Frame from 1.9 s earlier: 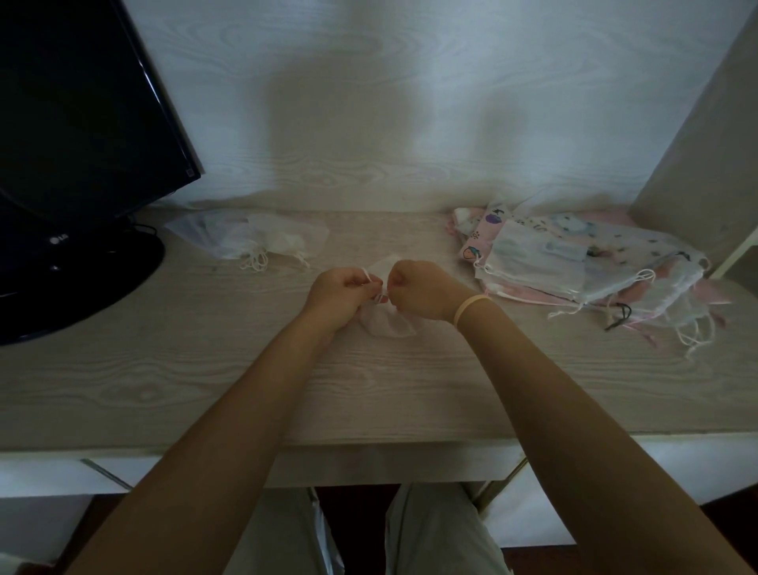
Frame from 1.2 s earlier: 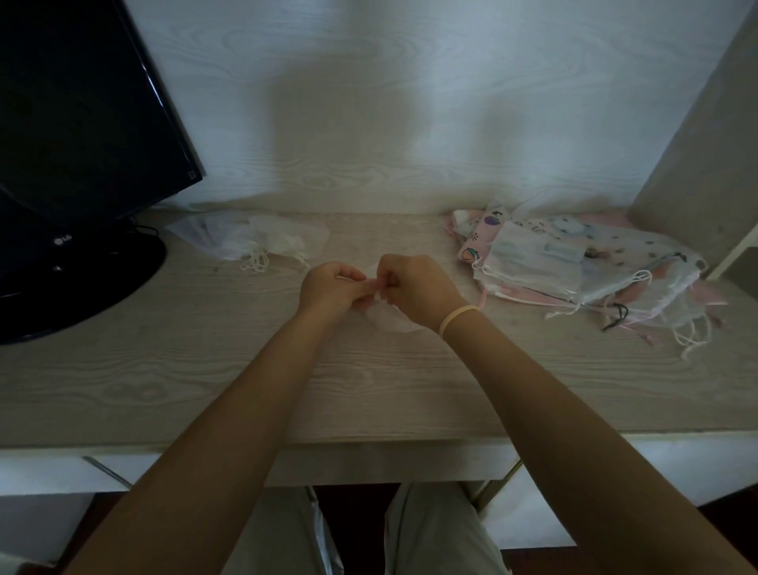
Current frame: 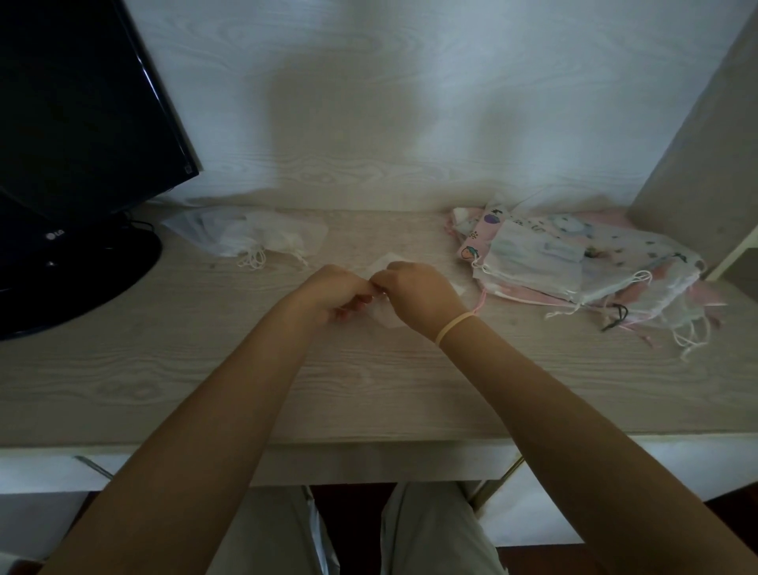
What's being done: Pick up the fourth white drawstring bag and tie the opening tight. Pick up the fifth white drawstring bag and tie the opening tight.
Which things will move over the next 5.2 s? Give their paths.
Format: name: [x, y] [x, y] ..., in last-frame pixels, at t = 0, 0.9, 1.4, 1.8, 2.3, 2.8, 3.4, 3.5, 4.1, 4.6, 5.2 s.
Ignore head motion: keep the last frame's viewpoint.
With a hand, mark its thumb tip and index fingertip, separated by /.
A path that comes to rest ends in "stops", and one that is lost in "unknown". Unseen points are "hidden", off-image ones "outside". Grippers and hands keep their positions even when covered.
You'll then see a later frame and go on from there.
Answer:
white drawstring bag: [397, 290] [395, 294] [400, 307] [406, 302] [378, 300] [336, 235] [340, 225] stops
white drawstring bag with green label: [534, 260] [534, 260] [534, 260] [534, 260] [534, 260] [534, 260] [538, 243] [514, 234] [413, 245] [391, 251] [376, 253]
left hand: [380, 296]/[373, 296] [372, 291]/[371, 287] [373, 281]/[368, 284] [372, 301]/[361, 304] [377, 289]/[360, 301] [330, 255]/[333, 251] [446, 272]/[454, 278] [441, 254]/[441, 265] [328, 259]/[339, 262] [325, 266]/[327, 265] [329, 270]/[342, 275]
right hand: [389, 291]/[386, 293] [377, 291]/[377, 298] [383, 285]/[376, 285] [409, 278]/[402, 281] [377, 272]/[370, 274] [384, 258]/[372, 251] [506, 267]/[504, 273] [481, 259]/[479, 262] [440, 273]/[439, 256] [417, 270]/[416, 261] [401, 278]/[400, 266]

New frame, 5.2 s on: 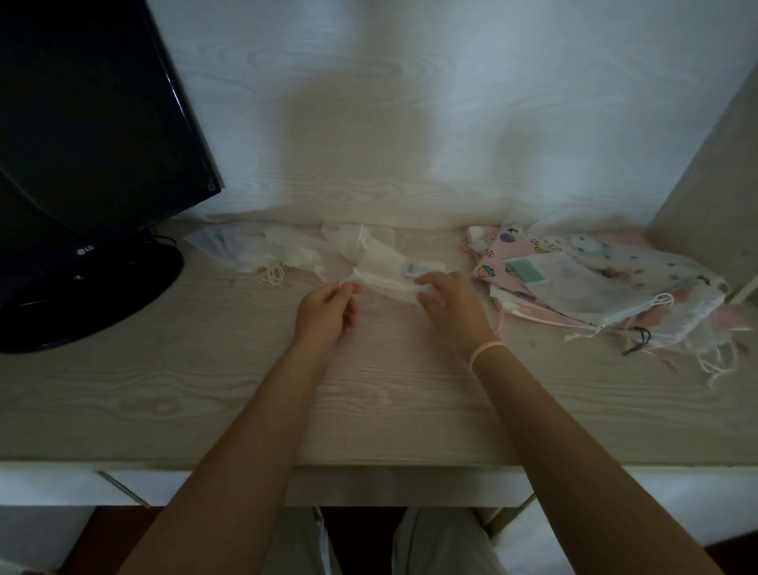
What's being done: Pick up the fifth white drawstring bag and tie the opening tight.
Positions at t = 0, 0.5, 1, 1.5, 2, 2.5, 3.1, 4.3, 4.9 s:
white drawstring bag with green label: [398, 273] [405, 282] [398, 284] [411, 295] [403, 292] [411, 309] [418, 311] [413, 305] [403, 310]
left hand: [348, 288]/[360, 292] [326, 289]/[327, 300] [327, 288]/[330, 284] [344, 286]/[338, 296] [344, 279]/[337, 302] [399, 250]/[401, 245] [400, 294]/[403, 299] [410, 313]/[402, 325] [396, 289]/[402, 298]
right hand: [420, 297]/[418, 284] [449, 289]/[469, 299] [443, 269]/[470, 287] [461, 286]/[471, 303] [444, 285]/[454, 304] [402, 269]/[397, 290] [415, 266]/[431, 272] [411, 259]/[410, 278] [408, 294]/[410, 294]

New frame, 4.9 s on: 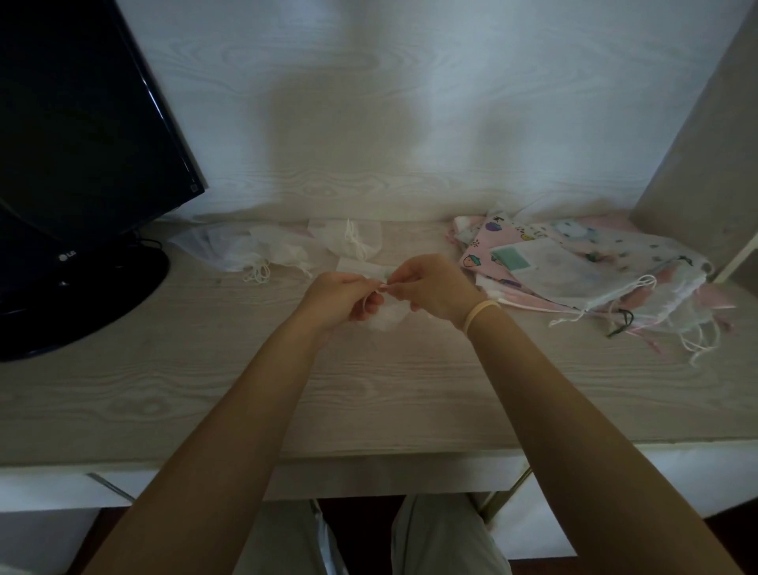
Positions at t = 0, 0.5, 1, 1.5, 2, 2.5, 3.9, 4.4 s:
left hand: [378, 282]/[384, 291] [380, 287]/[381, 279] [386, 298]/[383, 281] [379, 290]/[376, 282] [380, 294]/[382, 284] [374, 295]/[373, 288] [379, 318]/[377, 310] [376, 304]/[376, 322]
right hand: [390, 285]/[392, 286] [386, 299]/[389, 306] [394, 300]/[383, 284] [392, 294]/[378, 291] [386, 302]/[386, 301] [416, 245]/[424, 265] [378, 319]/[389, 304] [388, 323]/[391, 307]

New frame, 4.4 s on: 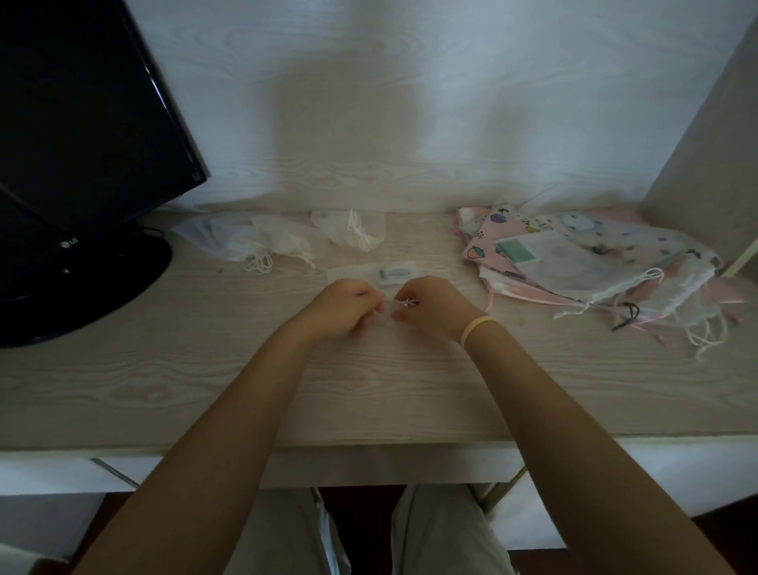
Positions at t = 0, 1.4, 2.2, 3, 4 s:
white drawstring bag with green label: [381, 290] [386, 303] [398, 301] [389, 301] [385, 298]
left hand: [381, 294]/[381, 311] [381, 271]/[386, 281] [398, 288]/[396, 299] [374, 276]/[382, 284] [376, 283]/[372, 279]
right hand: [393, 313]/[396, 297] [397, 300]/[385, 291] [385, 250]/[387, 268] [395, 285]/[394, 284] [386, 292]/[393, 284]

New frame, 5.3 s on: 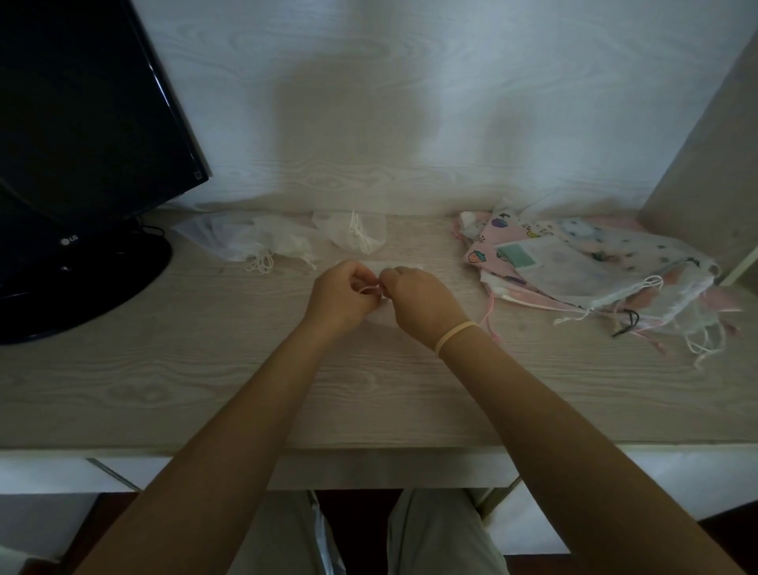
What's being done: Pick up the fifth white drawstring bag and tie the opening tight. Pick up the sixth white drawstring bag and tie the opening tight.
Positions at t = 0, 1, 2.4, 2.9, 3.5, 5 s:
white drawstring bag with green label: [384, 299] [394, 296] [401, 294] [405, 292] [325, 196] [310, 225]
white drawstring bag with green label: [561, 269] [561, 269] [561, 269] [561, 269] [561, 269] [489, 276]
left hand: [382, 296]/[378, 284] [384, 298]/[383, 285] [356, 302]/[355, 309] [384, 306]/[393, 262] [298, 218]/[301, 222] [434, 264]/[453, 282]
right hand: [398, 289]/[386, 285] [384, 295]/[386, 298] [411, 275]/[411, 273] [406, 268]/[405, 268] [409, 238]/[403, 235] [437, 275]/[433, 277]

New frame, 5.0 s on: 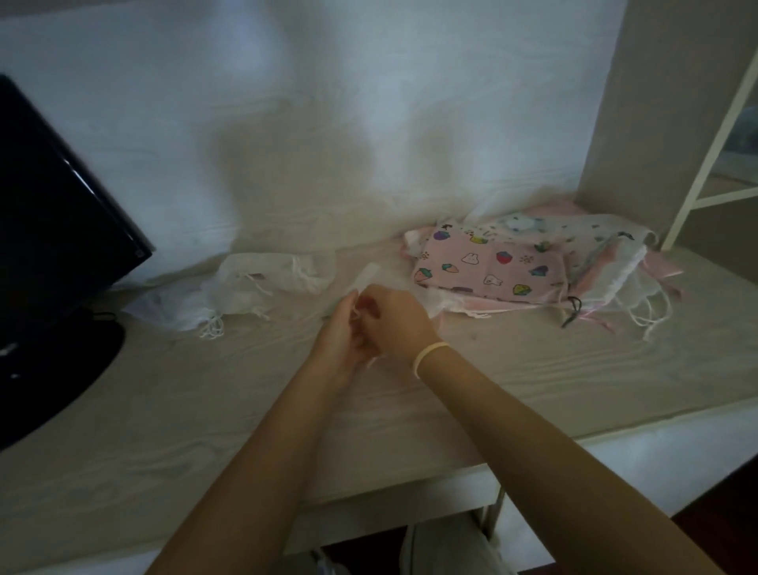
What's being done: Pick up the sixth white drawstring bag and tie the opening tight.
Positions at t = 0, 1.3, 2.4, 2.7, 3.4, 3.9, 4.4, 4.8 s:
white drawstring bag with green label: [397, 302] [297, 323] [292, 319] [279, 337] [297, 325] [302, 325] [304, 322] [303, 314]
left hand: [361, 295]/[384, 308] [269, 321]/[277, 356] [297, 303]/[296, 322] [310, 288]/[319, 308] [310, 313]/[319, 313] [297, 320]/[306, 326] [300, 322]/[306, 329] [308, 317]/[314, 323]
right hand: [364, 305]/[363, 308] [386, 301]/[390, 325] [338, 298]/[362, 314] [306, 328]/[306, 323] [330, 278]/[322, 297] [342, 290]/[364, 270] [333, 322]/[368, 350] [333, 343]/[348, 353]

